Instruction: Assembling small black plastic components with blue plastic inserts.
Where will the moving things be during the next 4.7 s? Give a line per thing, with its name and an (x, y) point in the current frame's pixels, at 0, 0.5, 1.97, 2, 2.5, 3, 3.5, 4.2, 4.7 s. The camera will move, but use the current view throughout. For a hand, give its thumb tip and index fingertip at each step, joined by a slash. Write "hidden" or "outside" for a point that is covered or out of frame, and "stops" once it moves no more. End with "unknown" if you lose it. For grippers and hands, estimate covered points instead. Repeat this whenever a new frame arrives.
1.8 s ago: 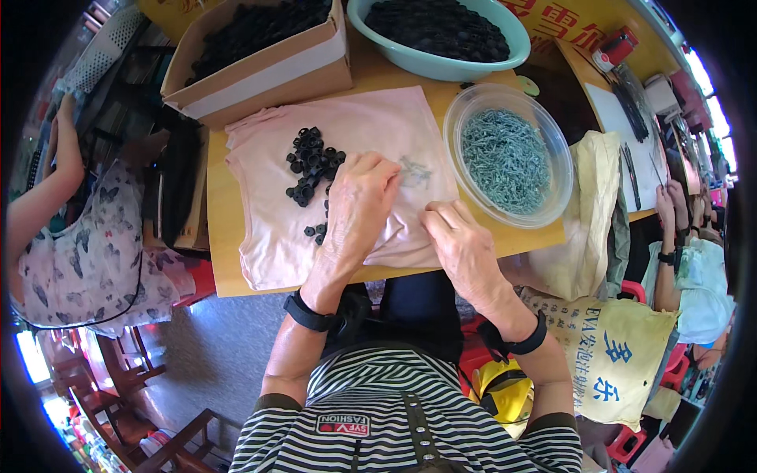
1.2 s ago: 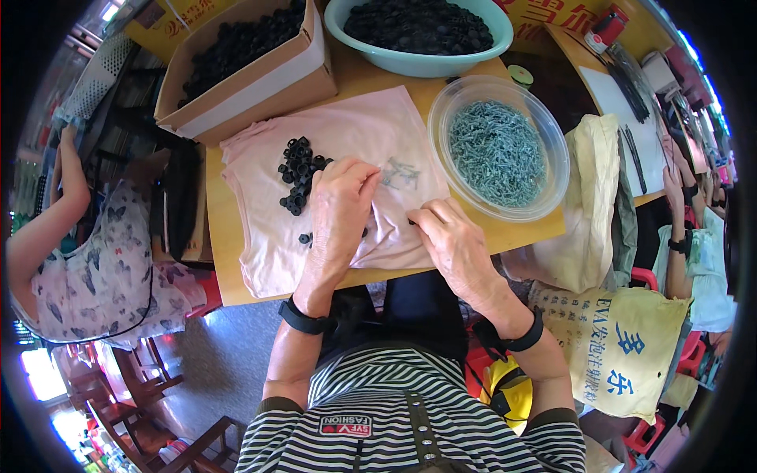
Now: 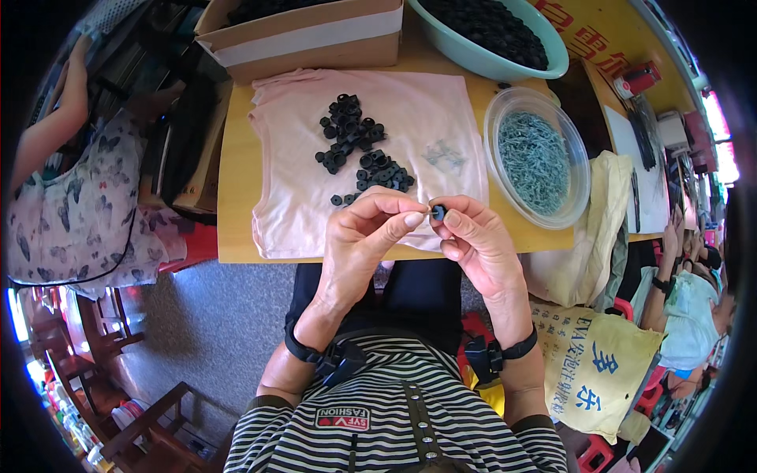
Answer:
black plastic disc with stem: (438, 213) (433, 216) (425, 236) (428, 236) (451, 242) (466, 232) (464, 234) (441, 239) (439, 238)
small metal spring: (427, 212) hidden (414, 237) (417, 238) (441, 247) (464, 233) (456, 240) (434, 241) hidden
black plastic cap: hidden hidden (407, 205) (408, 207) (416, 228) (427, 237) (430, 239) (422, 243) (424, 238)
left hand: (415, 219)/(418, 207) (416, 226)/(420, 211) (405, 218)/(403, 189) (407, 221)/(406, 192) (412, 244)/(416, 213) (421, 253)/(421, 220) (421, 254)/(423, 224) (416, 259)/(412, 228) (415, 254)/(415, 228)
right hand: (452, 213)/(434, 202) (442, 219)/(431, 211) (437, 245)/(431, 222) (438, 246)/(432, 224) (462, 251)/(452, 229) (481, 235)/(461, 226) (479, 236)/(462, 227) (445, 249)/(448, 230) (447, 252)/(452, 224)

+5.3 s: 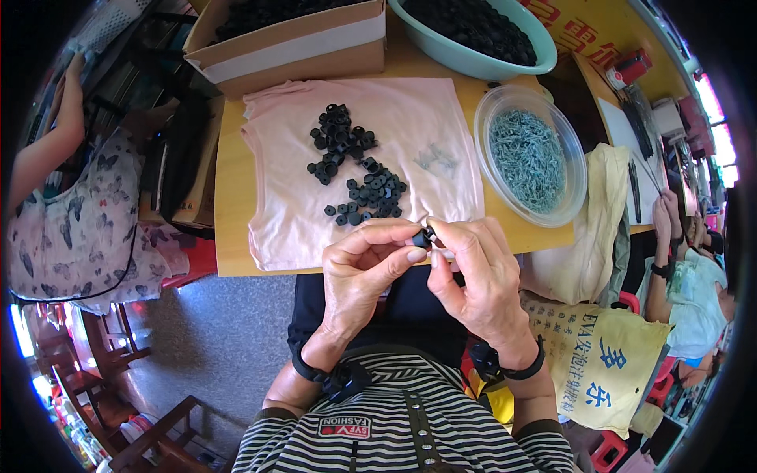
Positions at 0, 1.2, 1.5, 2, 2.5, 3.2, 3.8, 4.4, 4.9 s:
black plastic disc with stem: (429, 234) (437, 178) hidden hidden hidden hidden hidden hidden hidden
black plastic cap: (421, 239) (430, 176) hidden hidden hidden hidden hidden hidden hidden
black plastic disc with stem: hidden hidden hidden (355, 189) (428, 212) (434, 217) (450, 216) (427, 234) (414, 246)
small metal spring: hidden hidden hidden hidden hidden hidden (436, 219) (417, 237) (409, 245)
left hand: (416, 257)/(413, 230) (401, 219)/(395, 194) (349, 187)/(348, 178) (351, 193)/(348, 187) (409, 212)/(412, 195) (405, 166)/(403, 159) (425, 225)/(420, 223) (407, 243)/(403, 237) (400, 253)/(397, 246)
right hand: (438, 254)/(440, 223) (437, 184)/(445, 165) (490, 51)/(506, 38) (417, 197)/(421, 180) (428, 223)/(424, 207) (437, 225)/(438, 216) (464, 217)/(444, 210) (435, 238)/(426, 228) (425, 253)/(419, 237)

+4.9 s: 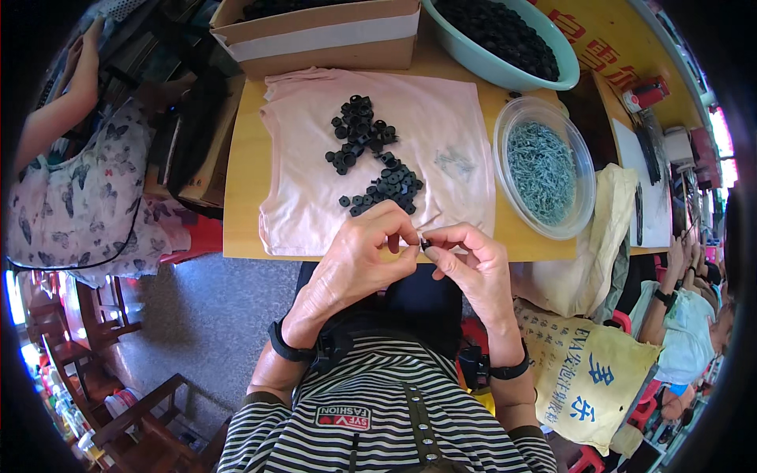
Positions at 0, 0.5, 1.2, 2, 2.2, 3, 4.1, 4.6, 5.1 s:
black plastic disc with stem: (425, 244) (457, 214) (464, 217) (446, 220) (455, 230) (438, 242) (427, 231) (427, 235) (467, 146)
small metal spring: (420, 242) (451, 215) (456, 216) (437, 221) (442, 229) hidden hidden hidden hidden
black plastic cap: hidden hidden (379, 165) (403, 206) (411, 224) (421, 238) (420, 231) (423, 236) (462, 144)
left hand: (411, 250)/(408, 242) (379, 171)/(384, 153) (376, 174)/(371, 161) (396, 222)/(395, 194) (402, 237)/(402, 206) (406, 248)/(409, 226) (412, 245)/(410, 222) (411, 244)/(409, 228) (389, 192)/(391, 176)
right hand: (435, 252)/(430, 236) (469, 217)/(455, 207) (476, 222)/(465, 211) (455, 234)/(450, 212) (464, 243)/(463, 218) (439, 258)/(453, 236) (425, 247)/(437, 217) (425, 248)/(434, 225) (468, 159)/(474, 140)

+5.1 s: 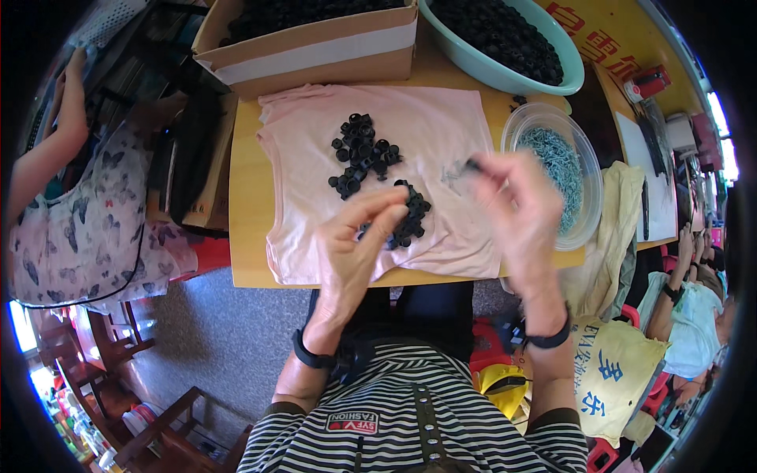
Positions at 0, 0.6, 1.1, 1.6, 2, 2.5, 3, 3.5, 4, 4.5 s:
black plastic disc with stem: hidden hidden (427, 217) (472, 231) (467, 234) (477, 238) (470, 250) (453, 257) (456, 249) (470, 241)
small metal spring: hidden hidden hidden hidden hidden hidden (460, 257) (456, 254) (452, 252) (466, 243)
left hand: (398, 215)/(399, 198) (393, 200)/(394, 183) (406, 219)/(400, 183) (445, 194)/(446, 186) (446, 190)/(448, 184) (452, 234)/(450, 228) (451, 263)/(445, 245) (435, 268)/(433, 255) (424, 248)/(424, 229) (396, 190)/(392, 174)
right hand: (477, 180)/(483, 160) (477, 169)/(484, 146) (438, 238)/(438, 215) (479, 241)/(481, 230) (474, 244)/(474, 232) (487, 246)/(478, 231) (482, 253)/(464, 239) (458, 264)/(451, 245) (464, 259)/(453, 243) (481, 246)/(466, 231)

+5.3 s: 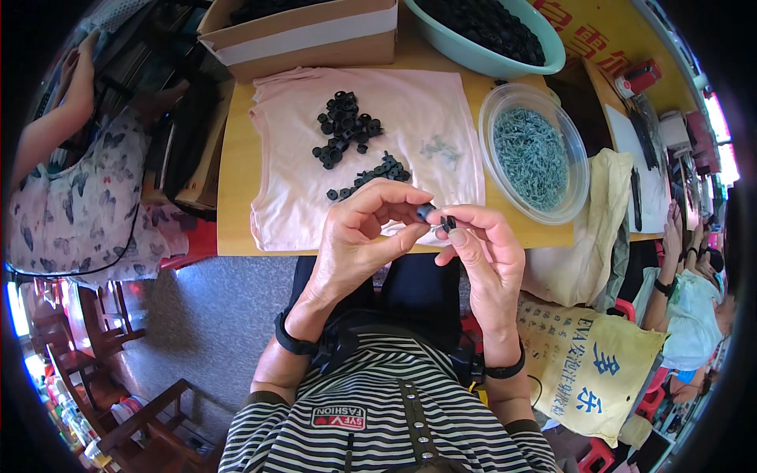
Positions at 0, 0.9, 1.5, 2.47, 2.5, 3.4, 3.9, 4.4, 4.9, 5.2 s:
black plastic disc with stem: (448, 223) (463, 221) (436, 229) (435, 224) (434, 224) (426, 221) hidden hidden hidden hidden
small metal spring: (438, 226) (457, 224) (430, 228) hidden hidden hidden hidden hidden hidden hidden
black plastic cap: (426, 212) (429, 228) (417, 228) (426, 227) (426, 226) (421, 221) hidden hidden hidden hidden
black plastic disc with stem: hidden hidden hidden hidden hidden hidden (334, 199) (340, 195) (391, 204) (423, 214)
left hand: (419, 228)/(422, 195) (420, 243)/(422, 215) (407, 241)/(405, 217) (416, 243)/(417, 221) (417, 242)/(417, 220) (412, 233)/(411, 215) (328, 207)/(329, 190) (336, 204)/(340, 186) (384, 213)/(383, 193) (415, 224)/(423, 203)
right hand: (453, 235)/(447, 211) (475, 230)/(462, 211) (444, 243)/(450, 218) (444, 235)/(443, 213) (443, 234)/(443, 212) (427, 235)/(431, 211) (499, 63)/(507, 57) (433, 157)/(436, 145) (411, 208)/(400, 199) (441, 214)/(424, 207)

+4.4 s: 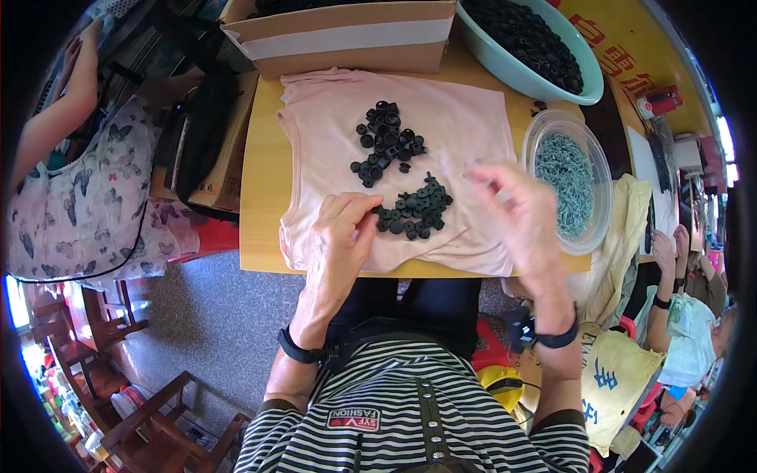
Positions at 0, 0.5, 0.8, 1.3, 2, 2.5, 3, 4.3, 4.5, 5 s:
black plastic disc with stem: (377, 210) (434, 228) (465, 240) (473, 230) (498, 236) (496, 250) (480, 246) (482, 256) (486, 262) (502, 255)
small metal spring: hidden hidden hidden hidden (482, 226) (489, 252) (476, 248) (473, 256) (476, 262) (497, 256)
left hand: (373, 220)/(378, 202) (426, 236)/(427, 217) (455, 248)/(467, 230) (452, 176)/(451, 160) (473, 226)/(470, 222) (479, 260)/(474, 252) (462, 254)/(469, 245) (448, 263)/(452, 228) (452, 274)/(459, 246) (450, 272)/(453, 246)
right hand: (480, 184)/(482, 170) (456, 235)/(442, 223) (482, 242)/(465, 232) (474, 242)/(482, 232) (510, 241)/(494, 229) (509, 254)/(493, 241) (486, 254)/(481, 239) (483, 273)/(484, 247) (491, 277)/(489, 251) (514, 266)/(500, 245)

